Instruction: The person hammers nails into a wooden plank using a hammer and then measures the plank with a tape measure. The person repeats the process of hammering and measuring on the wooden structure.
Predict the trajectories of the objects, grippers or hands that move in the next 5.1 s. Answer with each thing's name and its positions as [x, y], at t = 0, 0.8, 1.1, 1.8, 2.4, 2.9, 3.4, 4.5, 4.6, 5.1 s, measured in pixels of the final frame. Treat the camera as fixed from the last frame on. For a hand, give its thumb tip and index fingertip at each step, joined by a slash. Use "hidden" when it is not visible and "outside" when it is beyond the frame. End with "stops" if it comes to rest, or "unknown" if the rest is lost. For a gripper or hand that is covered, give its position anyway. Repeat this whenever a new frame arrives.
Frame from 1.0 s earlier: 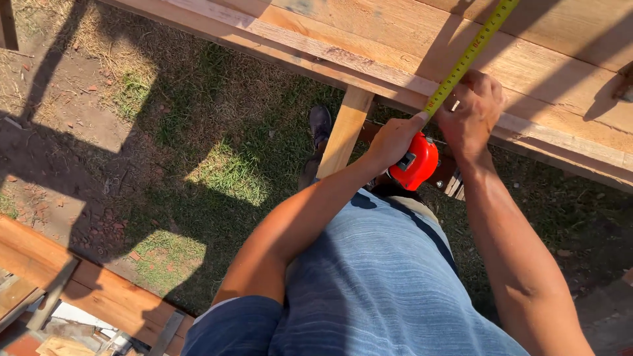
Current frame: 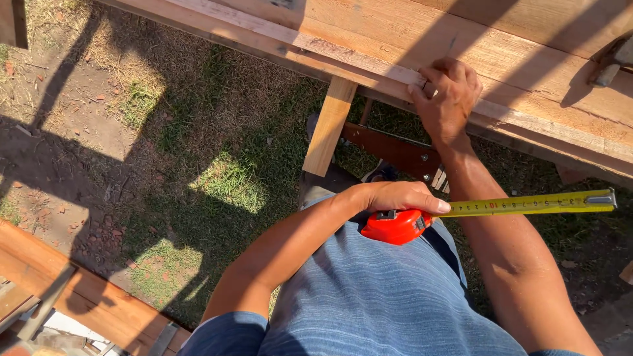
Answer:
red tape measure: [396, 225] [401, 240] [403, 243] [404, 243] [477, 281] [578, 319] [575, 286] [611, 276] [623, 287] outside
left hand: [447, 208]/[425, 225] [452, 218]/[427, 241] [453, 221]/[429, 244] [448, 210]/[434, 244] [529, 278]/[507, 285] outside/[596, 308] [620, 273]/[603, 281] outside outside outside
right hand: [410, 89]/[420, 71] [408, 90]/[421, 80] [407, 91]/[421, 78] [494, 233]/[504, 227] [517, 273]/[515, 261] [607, 306]/[602, 292] outside outside outside outside

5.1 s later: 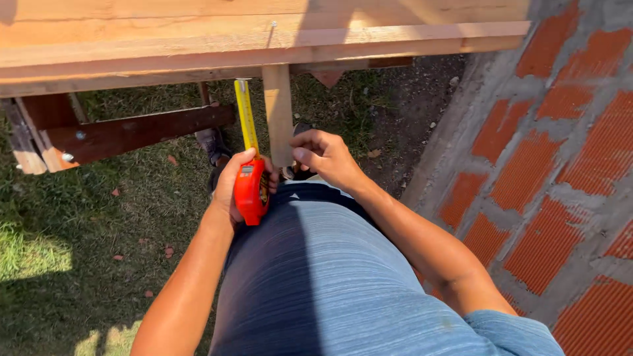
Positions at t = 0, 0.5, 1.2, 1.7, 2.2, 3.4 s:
red tape measure: [251, 191] [277, 164] [308, 172] [302, 172] [252, 201] [415, 133]
claw hammer with dark handle: outside outside outside outside outside [584, 56]
left hand: [255, 150]/[273, 170] [287, 127]/[301, 149] [281, 144]/[303, 147] [276, 143]/[300, 147] [231, 172]/[254, 177] [412, 96]/[424, 114]
right hand: [294, 152]/[291, 143] [335, 132]/[335, 126] [389, 35]/[391, 17] [388, 48]/[392, 24] outside [590, 45]/[607, 52]

